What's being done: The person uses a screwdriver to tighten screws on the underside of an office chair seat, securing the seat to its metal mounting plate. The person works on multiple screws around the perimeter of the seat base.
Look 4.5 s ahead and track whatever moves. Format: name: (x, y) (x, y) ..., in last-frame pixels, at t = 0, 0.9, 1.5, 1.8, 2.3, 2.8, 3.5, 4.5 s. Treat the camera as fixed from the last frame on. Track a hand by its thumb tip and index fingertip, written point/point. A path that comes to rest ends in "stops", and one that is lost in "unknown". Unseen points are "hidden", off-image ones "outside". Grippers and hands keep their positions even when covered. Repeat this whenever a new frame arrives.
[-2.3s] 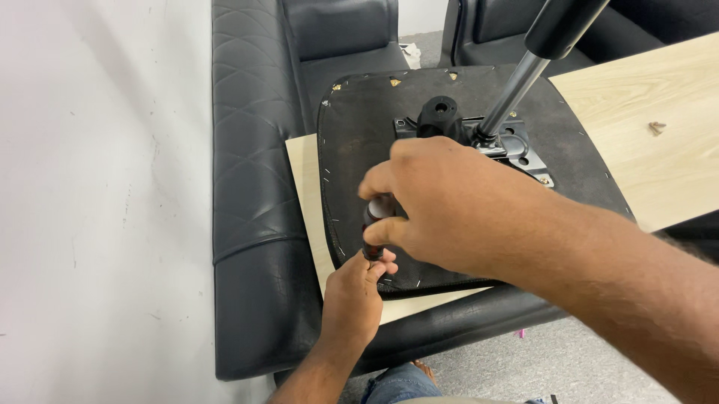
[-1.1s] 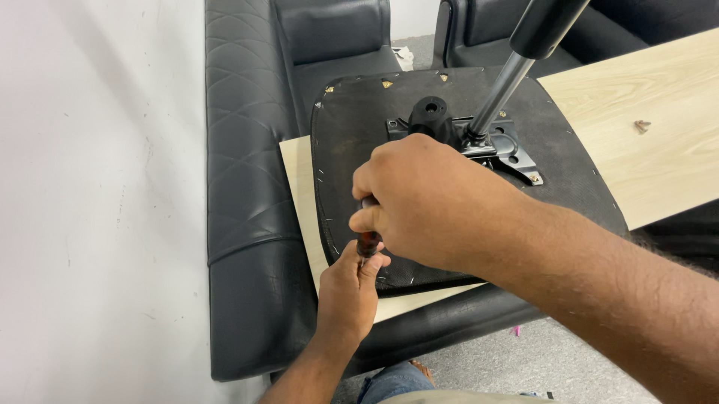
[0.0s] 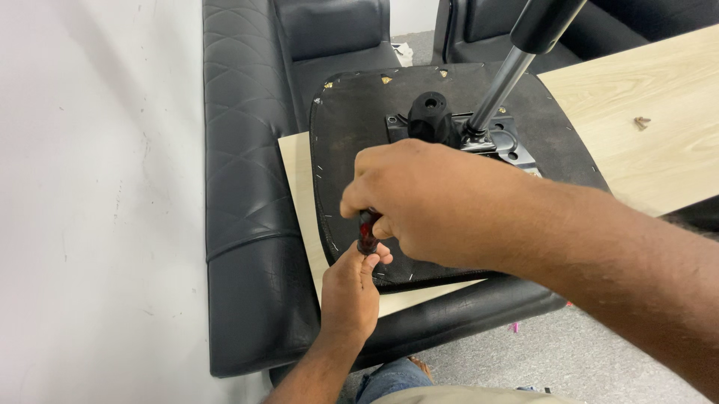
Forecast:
red and black handled screwdriver: (367, 233) (367, 238) (370, 242) (369, 238) (365, 231) (362, 243) (366, 232) (359, 251)
left hand: (378, 253)/(384, 254) (380, 253)/(386, 254) (379, 251)/(382, 250) (377, 252)/(382, 248) (375, 253)/(381, 250) (374, 254)/(376, 254) (369, 266)/(367, 263) (369, 261)/(364, 267)
right hand: (361, 240)/(348, 220) (367, 241)/(356, 224) (353, 237)/(363, 192) (383, 226)/(423, 223) (350, 244)/(342, 220) (356, 248)/(363, 230) (330, 250)/(319, 195) (372, 249)/(393, 235)

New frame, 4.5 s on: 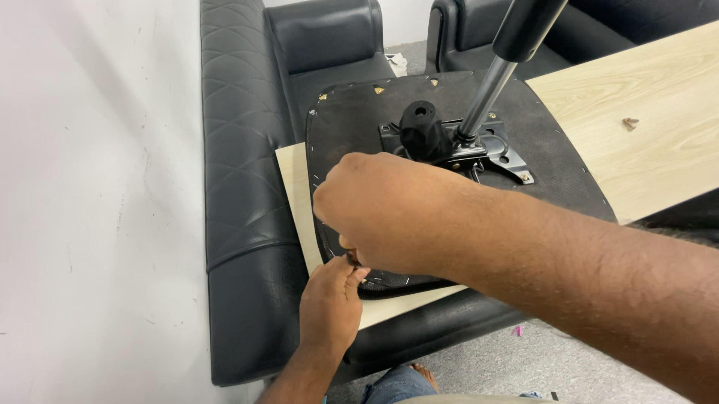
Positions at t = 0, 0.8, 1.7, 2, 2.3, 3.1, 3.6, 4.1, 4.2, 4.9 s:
red and black handled screwdriver: (353, 257) (370, 239) (364, 250) (364, 262) (363, 265) (360, 262) (358, 261) (373, 248) (376, 246) (360, 256)
right hand: (363, 253)/(383, 240) (404, 227)/(400, 226) (407, 243)/(410, 239) (397, 248)/(413, 242) (389, 253)/(405, 250) (381, 252)/(377, 253) (408, 237)/(376, 247) (376, 251)/(376, 250) (374, 249)/(372, 247) (411, 236)/(406, 233)

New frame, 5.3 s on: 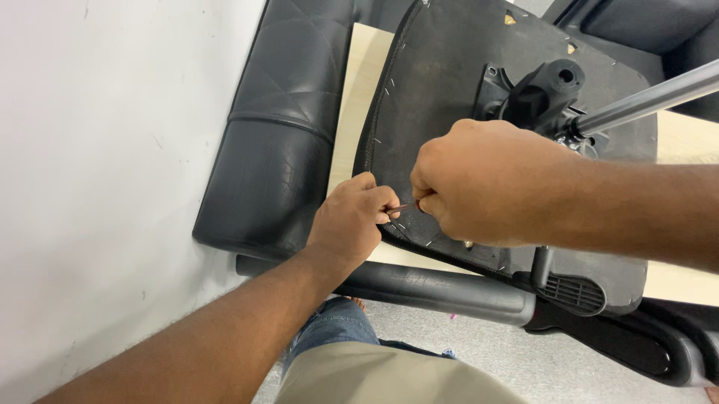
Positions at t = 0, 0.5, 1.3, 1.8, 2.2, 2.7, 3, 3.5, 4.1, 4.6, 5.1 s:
red and black handled screwdriver: (413, 204) (408, 204) (428, 205) (426, 198) (424, 194) (416, 198) (401, 206) (418, 199) (419, 194) (431, 205) hidden
left hand: (388, 211)/(392, 211) (387, 211)/(392, 211) (389, 211)/(394, 213) (387, 212)/(390, 213) (385, 214)/(390, 214) (400, 219)/(389, 216) (401, 214)/(388, 213) (399, 217)/(386, 217) (398, 218)/(386, 216) (397, 220)/(386, 214) (381, 221)/(378, 212)
right hand: (445, 204)/(452, 226) (493, 210)/(431, 196) (456, 213)/(436, 212) (449, 209)/(434, 210) (444, 205)/(426, 195) (440, 200)/(425, 199) (484, 207)/(417, 197) (447, 203)/(417, 203) (446, 197)/(452, 193) (454, 235)/(466, 216) (437, 240)/(405, 223)

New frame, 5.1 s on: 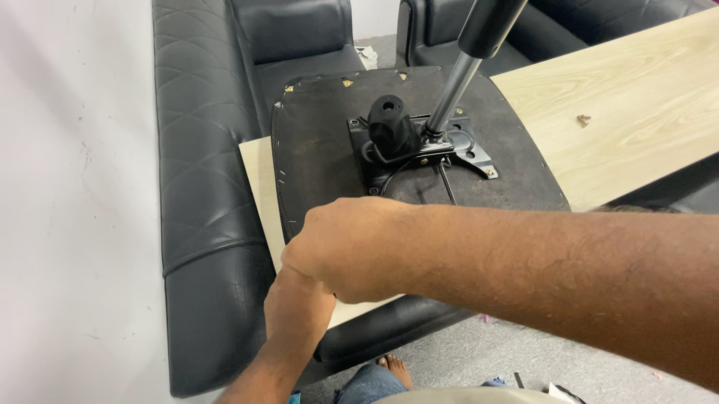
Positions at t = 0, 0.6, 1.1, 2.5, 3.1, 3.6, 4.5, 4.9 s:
left hand: (325, 276)/(320, 270) (354, 259)/(332, 239) (366, 218)/(335, 197) (377, 216)/(350, 200) (369, 207)/(352, 186) (369, 204)/(354, 192) (366, 234)/(358, 225) (375, 224)/(367, 213)
right hand: (343, 276)/(317, 276) (315, 279)/(305, 267) (232, 249)/(251, 203) (259, 275)/(298, 264) (260, 258)/(300, 243) (261, 252)/(302, 245) (243, 262)/(294, 251) (263, 245)/(316, 251)

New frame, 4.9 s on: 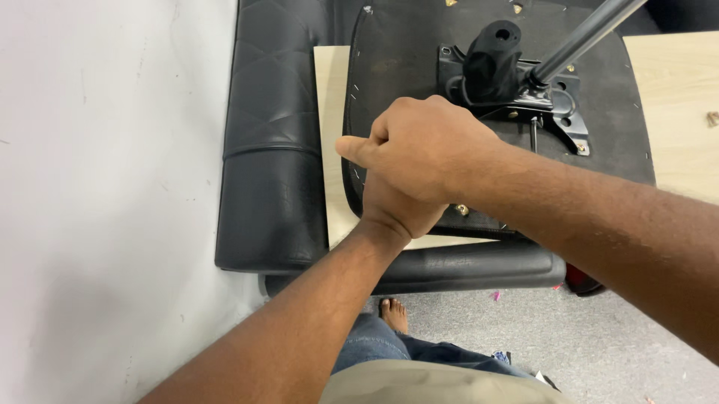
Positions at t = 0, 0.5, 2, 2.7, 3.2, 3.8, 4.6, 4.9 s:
red and black handled screwdriver: hidden hidden (511, 180) (421, 132) (423, 154) (434, 148) (454, 133) (440, 135)
small metal screw: (711, 119) (711, 119) hidden hidden (355, 173) (419, 189) (439, 168) (433, 157)
left hand: (444, 166)/(438, 154) (517, 216)/(514, 203) (485, 185)/(459, 137) (360, 149)/(357, 148) (343, 169)/(353, 171) (416, 167)/(423, 166) (435, 151)/(438, 158) (425, 159)/(435, 163)
right hand: (340, 149)/(385, 173) (407, 198)/(429, 198) (513, 188)/(504, 187) (415, 149)/(419, 132) (417, 170)/(423, 153) (418, 161)/(418, 169) (434, 138)/(435, 153) (427, 140)/(427, 155)

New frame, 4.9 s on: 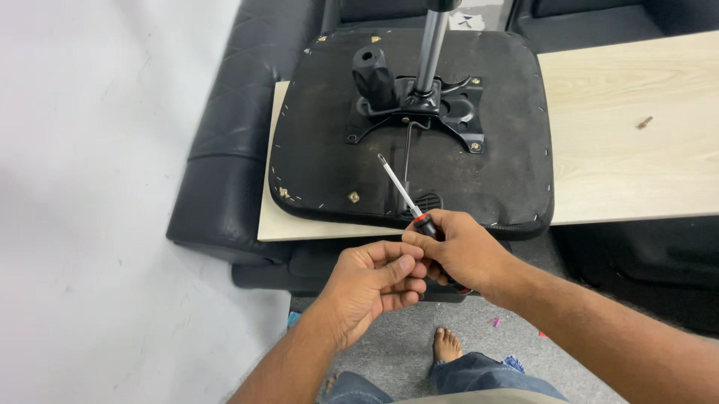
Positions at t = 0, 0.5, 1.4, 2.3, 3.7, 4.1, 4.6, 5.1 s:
red and black handled screwdriver: (424, 223) (445, 191) (473, 214) (425, 182) outside (580, 16) (436, 175) (441, 182)
small metal screw: (419, 240) (407, 221) hidden hidden (425, 190) (424, 189) (426, 184) (427, 183)
left hand: (412, 256)/(423, 254) (395, 221)/(414, 214) (441, 254)/(444, 234) (418, 208)/(421, 198) (425, 194)/(418, 194) (423, 196)/(417, 194) (416, 195)/(419, 184) (410, 203)/(415, 190)
right hand: (411, 231)/(413, 244) (423, 202)/(430, 217) (462, 230)/(466, 227) (423, 200)/(430, 194) outside/(566, 7) (534, 23)/(525, 61) (421, 187)/(427, 183) (421, 193)/(432, 189)

